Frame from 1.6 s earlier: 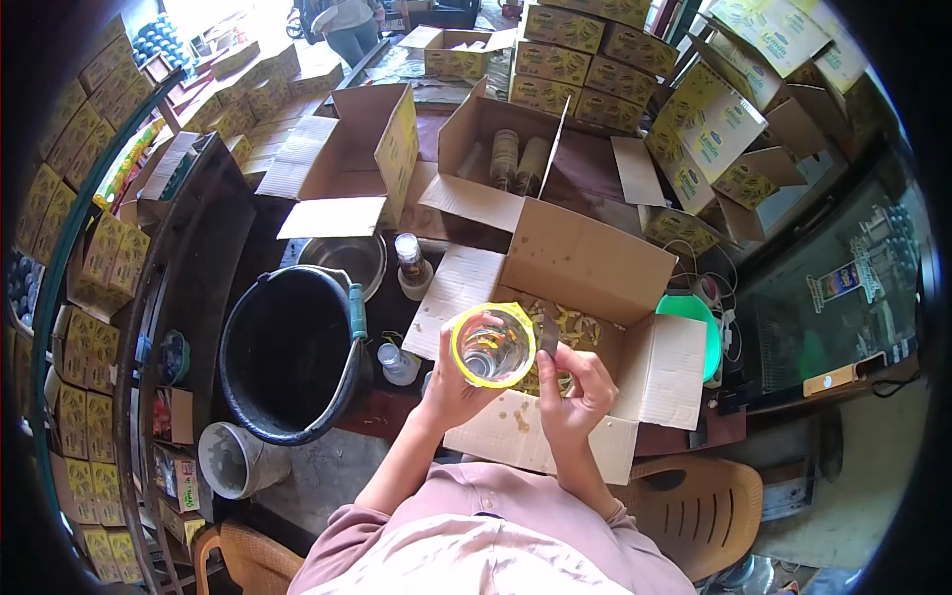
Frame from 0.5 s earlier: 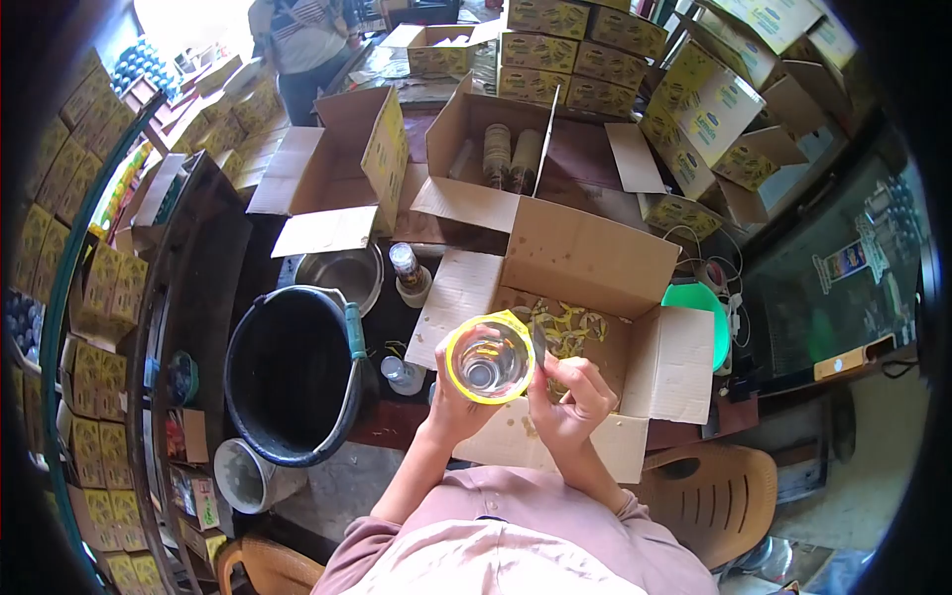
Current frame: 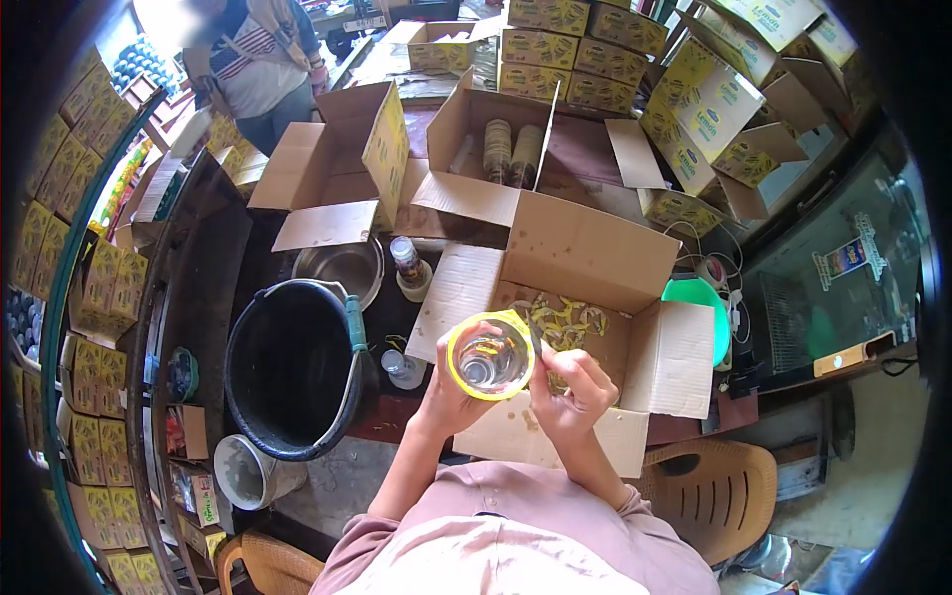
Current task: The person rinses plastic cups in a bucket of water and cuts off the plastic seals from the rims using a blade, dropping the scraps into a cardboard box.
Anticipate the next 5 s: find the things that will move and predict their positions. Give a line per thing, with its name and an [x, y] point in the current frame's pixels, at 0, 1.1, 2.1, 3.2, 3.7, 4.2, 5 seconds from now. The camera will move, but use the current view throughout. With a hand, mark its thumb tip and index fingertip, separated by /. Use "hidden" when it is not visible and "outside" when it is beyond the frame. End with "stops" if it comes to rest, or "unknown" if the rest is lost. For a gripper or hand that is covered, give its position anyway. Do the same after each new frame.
small metal blade: [535, 338] [541, 339] [553, 345] [547, 340] [548, 335] [554, 339] [556, 345]
right hand: [534, 358]/[541, 348] [538, 362]/[545, 353] [547, 366]/[559, 363] [540, 362]/[551, 369] [539, 363]/[551, 368] [547, 364]/[559, 372] [547, 371]/[558, 379]

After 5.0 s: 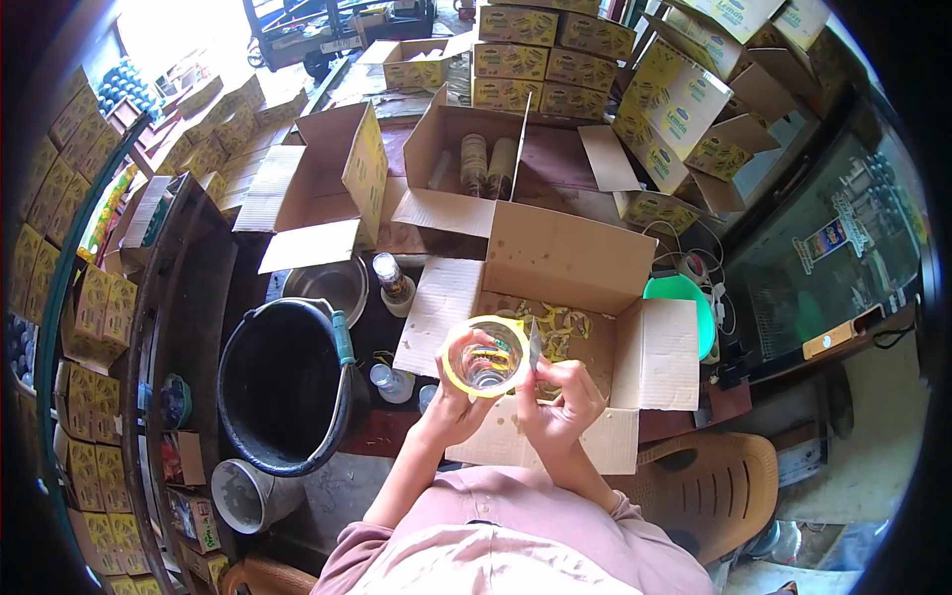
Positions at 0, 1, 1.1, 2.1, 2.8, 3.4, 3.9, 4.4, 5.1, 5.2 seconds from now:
clear plastic cup with yellow rim: [485, 356] [487, 355] [489, 355] [500, 365] [504, 379] [498, 369] [494, 360] [491, 372] stops
small metal blade: [534, 342] [533, 337] [534, 337] [553, 341] [548, 355] [557, 356] [538, 371] [534, 349] [524, 349] [524, 346]
left hand: [501, 389]/[466, 333] [502, 387]/[470, 336] [503, 387]/[472, 337] [523, 406]/[498, 340] [528, 412]/[507, 350] [522, 407]/[496, 340] [520, 394]/[487, 330] [507, 408]/[506, 365] [492, 400]/[478, 346] [496, 409]/[496, 364]
right hand: [527, 369]/[538, 375] [528, 365]/[539, 366] [527, 364]/[538, 363] [548, 366]/[557, 364] [549, 373]/[556, 371] [552, 372]/[562, 374] [533, 378]/[545, 382] [532, 369]/[542, 370] [521, 374]/[528, 372] [527, 371]/[532, 370]

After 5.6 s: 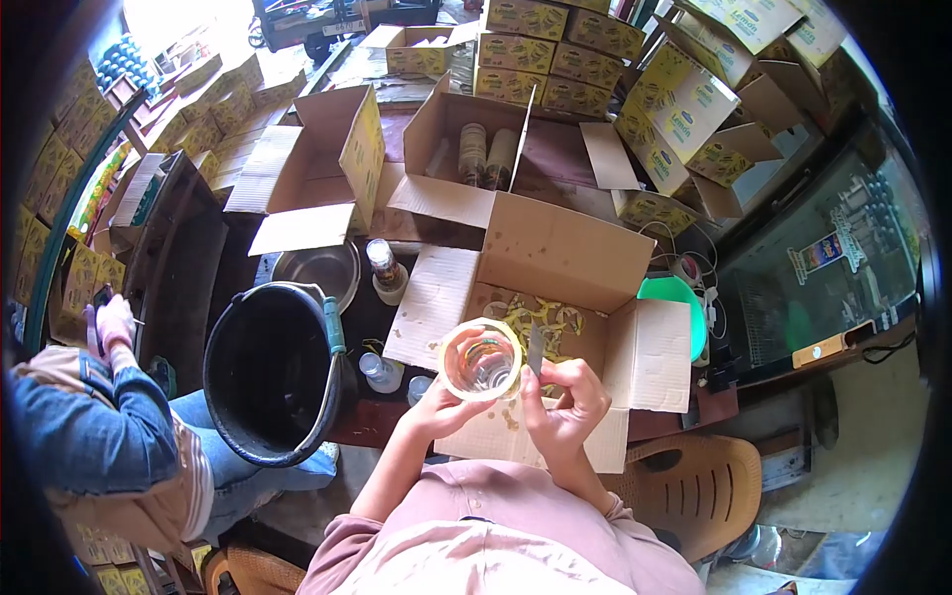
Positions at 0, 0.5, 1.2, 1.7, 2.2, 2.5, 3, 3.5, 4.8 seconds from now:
clear plastic cup with yellow rim: [480, 360] [484, 366] [493, 368] [486, 366] [486, 370] [485, 373] [486, 372] [490, 373] [493, 381]
left hand: [496, 399]/[479, 329] [499, 404]/[498, 352] [497, 406]/[499, 353] [505, 406]/[490, 341] [501, 406]/[491, 347] [511, 411]/[489, 345] [511, 410]/[492, 344] [503, 407]/[494, 345] [509, 421]/[507, 354]

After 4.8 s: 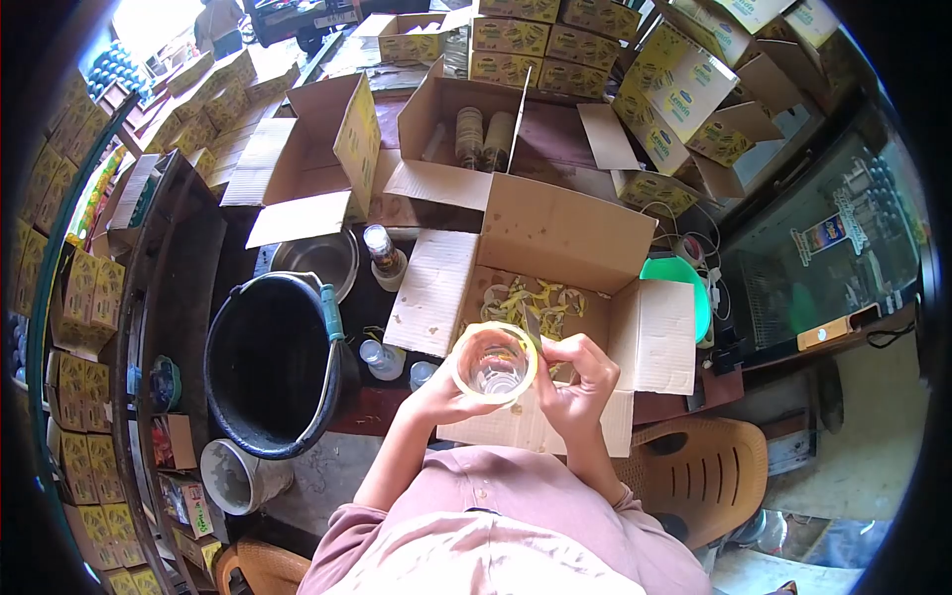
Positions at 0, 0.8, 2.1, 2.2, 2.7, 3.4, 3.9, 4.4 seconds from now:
clear plastic cup with yellow rim: [492, 363] [499, 347] [495, 351] [495, 350] [499, 366] [487, 344] [488, 351] [494, 357]
left hand: [510, 405]/[507, 335] [518, 390]/[497, 319] [520, 383]/[499, 321] [518, 385]/[497, 323] [514, 406]/[512, 338] [509, 378]/[495, 314] [513, 382]/[493, 320] [513, 393]/[502, 326]

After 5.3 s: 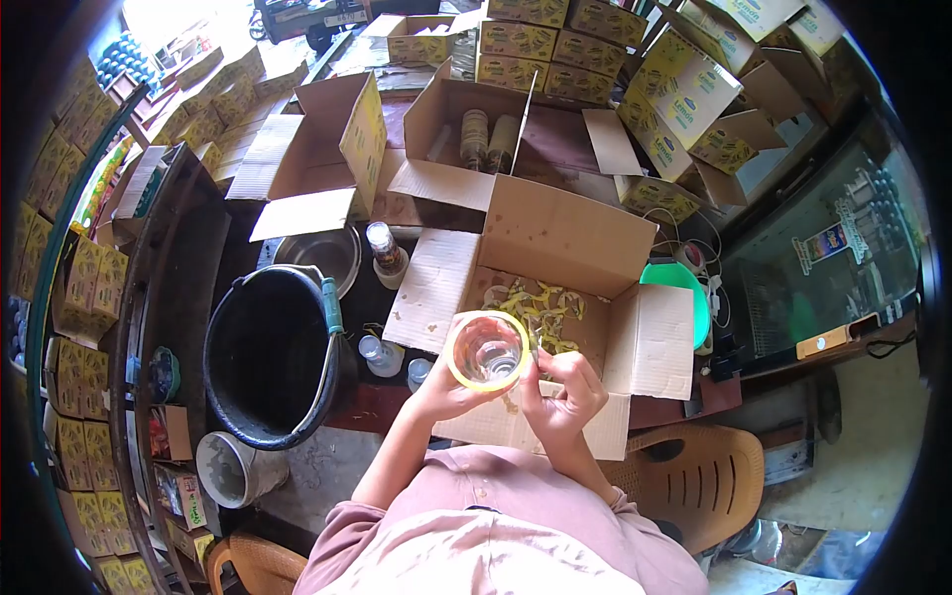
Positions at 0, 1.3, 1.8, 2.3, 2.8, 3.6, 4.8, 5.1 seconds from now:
clear plastic cup with yellow rim: [488, 351] [496, 341] [499, 342] [495, 342] [489, 336] [498, 345] [474, 351] [472, 337]
small metal blade: [533, 336] [541, 345] [541, 342] [538, 332] [533, 329] [538, 321] [602, 298] [574, 294]
left hand: [513, 389]/[495, 319] [507, 377]/[500, 311] [515, 383]/[501, 310] [513, 382]/[495, 314] [506, 378]/[488, 308] [511, 384]/[499, 314] [491, 343]/[467, 311] [483, 345]/[471, 303]
right hand: [531, 362]/[538, 356] [536, 360]/[545, 354] [536, 358]/[547, 357] [535, 353]/[540, 345] [529, 350]/[538, 353] [538, 343]/[547, 343] [596, 308]/[604, 293] [577, 313]/[579, 304]

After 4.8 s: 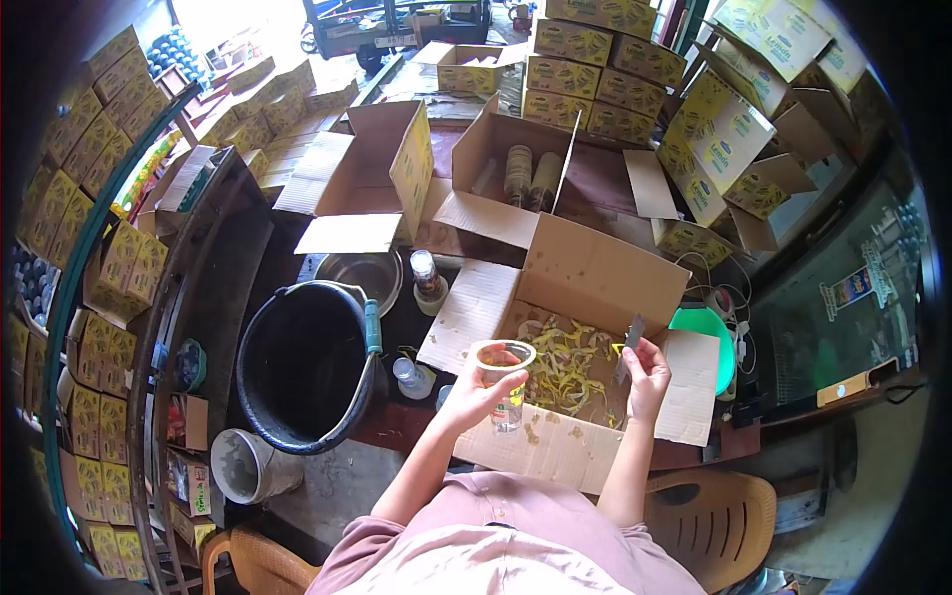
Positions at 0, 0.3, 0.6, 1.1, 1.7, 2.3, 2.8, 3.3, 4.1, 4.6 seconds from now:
clear plastic cup with yellow rim: [506, 382] [505, 369] [507, 362] [510, 363] [513, 366] [517, 373] [519, 371] [518, 375] [525, 387] [529, 398]
small metal blade: [631, 341] [604, 336] [564, 365] [552, 367] [553, 358] [558, 353] [563, 363] stops
left hand: [522, 376]/[502, 344] [515, 378]/[507, 337] [529, 391]/[508, 337] [535, 397]/[513, 338] [537, 399]/[514, 338] [539, 408]/[523, 347] [542, 410]/[523, 344] [539, 415]/[525, 347] [535, 425]/[538, 364] [532, 442]/[543, 371]
right hand: [624, 350]/[633, 336] [605, 354]/[608, 345] [561, 382]/[569, 376] [548, 379]/[557, 378] [551, 378]/[559, 374] [557, 372]/[565, 366] [554, 385]/[565, 385] [561, 385]/[572, 385] stops

